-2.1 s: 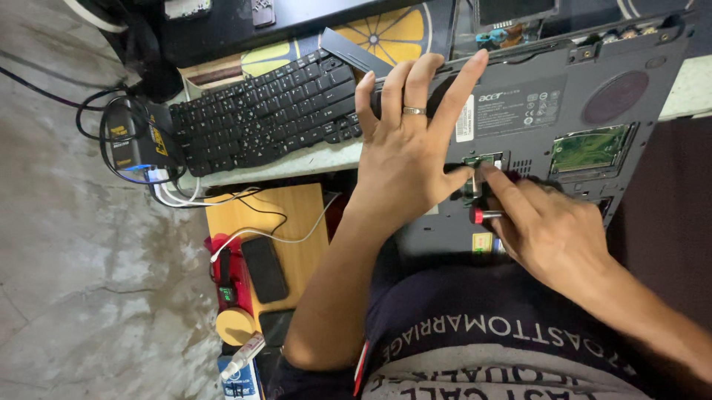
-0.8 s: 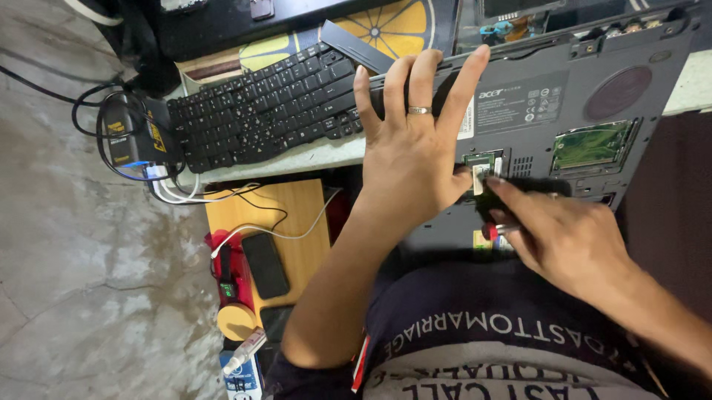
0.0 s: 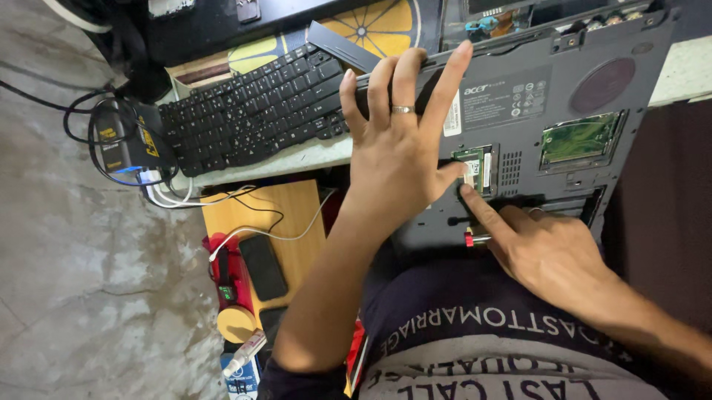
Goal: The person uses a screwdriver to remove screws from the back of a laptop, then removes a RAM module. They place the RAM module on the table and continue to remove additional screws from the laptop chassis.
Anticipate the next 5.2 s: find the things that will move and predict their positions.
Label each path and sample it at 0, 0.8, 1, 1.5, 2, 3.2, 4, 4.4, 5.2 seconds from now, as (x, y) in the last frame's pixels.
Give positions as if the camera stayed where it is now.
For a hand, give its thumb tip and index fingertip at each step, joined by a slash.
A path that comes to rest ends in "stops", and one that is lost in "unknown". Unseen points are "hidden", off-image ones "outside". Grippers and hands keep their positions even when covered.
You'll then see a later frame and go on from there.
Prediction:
small screwdriver with red cap: (481, 239) (466, 248) (480, 257) (637, 163) (577, 168) (489, 228) (475, 233) (479, 247) (471, 240)
left hand: (462, 169)/(462, 52) (448, 166)/(459, 53) (450, 174)/(456, 52) (459, 220)/(444, 187) (498, 265)/(452, 195) (489, 275)/(454, 197) (478, 276)/(453, 197) (473, 276)/(451, 197) (469, 275)/(453, 196)
right hand: (493, 243)/(468, 186) (480, 246)/(464, 189) (482, 256)/(469, 208) (611, 166)/(620, 171) (560, 183)/(562, 167) (494, 225)/(482, 203) (489, 233)/(473, 203) (490, 245)/(472, 208) (488, 243)/(472, 204)

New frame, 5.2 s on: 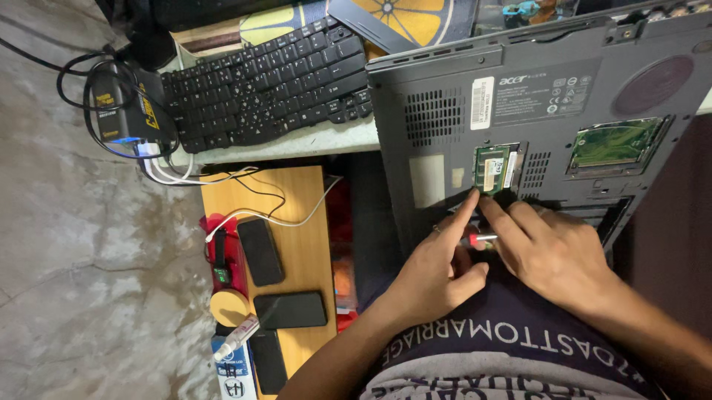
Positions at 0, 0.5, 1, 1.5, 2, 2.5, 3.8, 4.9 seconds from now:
small screwdriver with red cap: (485, 238) (505, 209) (507, 155) (504, 153) (523, 156) (523, 178) (506, 238) (492, 247)
left hand: (483, 274)/(472, 190) (483, 276)/(472, 193) (482, 275)/(471, 193) (483, 275)/(472, 189) (484, 275)/(473, 190) (483, 276)/(472, 190) (485, 248)/(475, 185) (491, 187)/(501, 74)
right hand: (502, 242)/(490, 200) (514, 204)/(512, 175) (505, 165)/(522, 136) (510, 166)/(526, 134) (523, 141)/(521, 129) (535, 179)/(530, 150) (507, 238)/(500, 191) (500, 247)/(487, 199)

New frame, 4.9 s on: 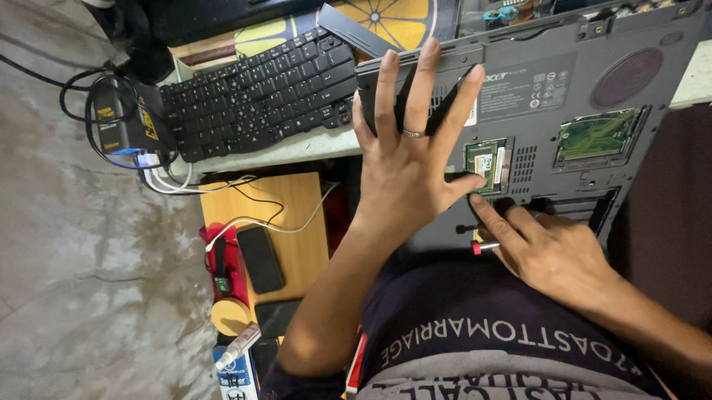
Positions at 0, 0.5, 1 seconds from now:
small screwdriver with red cap: (487, 246) (486, 246) (551, 286)
right hand: (495, 245)/(479, 199) (498, 247)/(481, 198) (507, 268)/(504, 233)

